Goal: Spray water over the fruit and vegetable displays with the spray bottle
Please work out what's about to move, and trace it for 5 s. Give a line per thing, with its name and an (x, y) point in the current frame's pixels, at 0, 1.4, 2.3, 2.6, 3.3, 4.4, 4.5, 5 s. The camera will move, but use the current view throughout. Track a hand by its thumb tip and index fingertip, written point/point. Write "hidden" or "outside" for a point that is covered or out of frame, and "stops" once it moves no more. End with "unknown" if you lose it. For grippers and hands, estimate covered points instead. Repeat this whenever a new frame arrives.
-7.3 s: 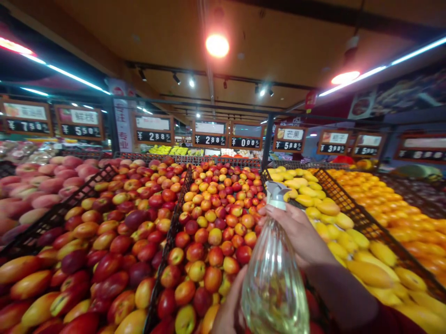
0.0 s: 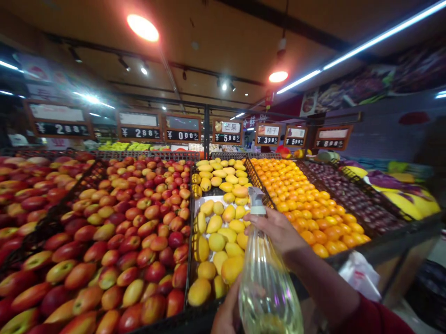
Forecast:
clear spray bottle: (265, 274) (226, 219) (271, 222) (281, 228) (313, 227) (329, 217) (324, 216) (314, 215)
right hand: (247, 215)/(246, 216) (214, 184)/(220, 186) (258, 186)/(260, 187) (266, 190)/(267, 192) (304, 192)/(293, 191) (317, 188)/(309, 191) (313, 187)/(306, 191) (303, 188)/(299, 191)

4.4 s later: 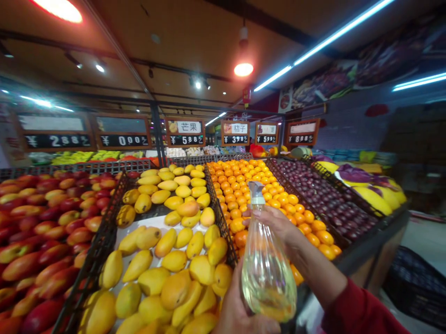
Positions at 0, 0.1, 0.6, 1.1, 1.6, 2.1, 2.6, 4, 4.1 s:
clear spray bottle: (266, 260) (259, 258) (248, 254) (284, 251) (324, 242) (336, 237) (340, 240) (295, 249) (294, 251)
left hand: (276, 332)/(258, 254) (266, 324)/(254, 251) (251, 309)/(247, 245) (305, 306)/(275, 244) (360, 289)/(318, 237) (375, 281)/(329, 235) (378, 283)/(335, 237) (327, 298)/(285, 253) (326, 303)/(279, 254)
right hand: (250, 211)/(248, 212) (246, 210)/(245, 211) (237, 209)/(238, 211) (267, 208)/(263, 211) (303, 200)/(296, 205) (317, 198)/(307, 202) (320, 199)/(312, 204) (271, 209)/(265, 214) (270, 211)/(265, 216)

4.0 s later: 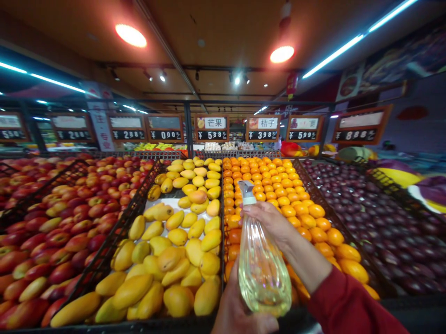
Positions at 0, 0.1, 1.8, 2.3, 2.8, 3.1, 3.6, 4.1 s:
clear spray bottle: (261, 259) (260, 262) (365, 325) (381, 328) outside (379, 333) outside outside
right hand: (243, 208)/(243, 213) (240, 210)/(241, 216) (344, 244)/(330, 248) (364, 252)/(349, 254) (376, 259)/(362, 263) (352, 255)/(343, 259) (340, 260)/(331, 261) (349, 277)/(337, 275)

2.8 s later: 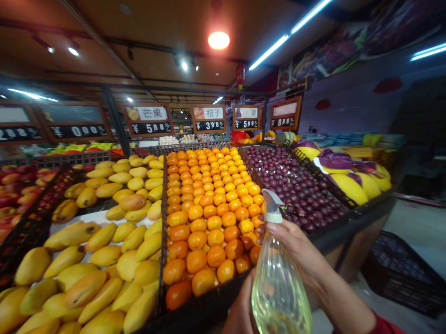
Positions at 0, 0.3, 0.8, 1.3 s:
clear spray bottle: (279, 278) (265, 279) (255, 287) (263, 304)
right hand: (264, 223)/(262, 228) (249, 226)/(250, 229) (243, 232)/(244, 234) (245, 245)/(246, 244)

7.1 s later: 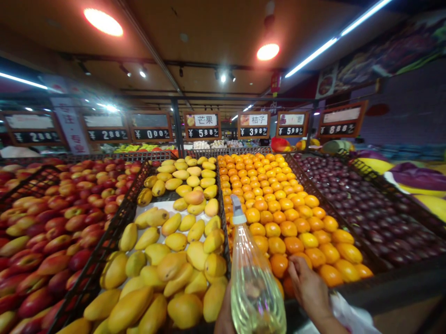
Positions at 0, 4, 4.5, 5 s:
clear spray bottle: (253, 277) (202, 285) (209, 287) (221, 281)
left hand: (252, 283)/(256, 275) outside/(191, 283) outside/(195, 284) (217, 306)/(219, 284)

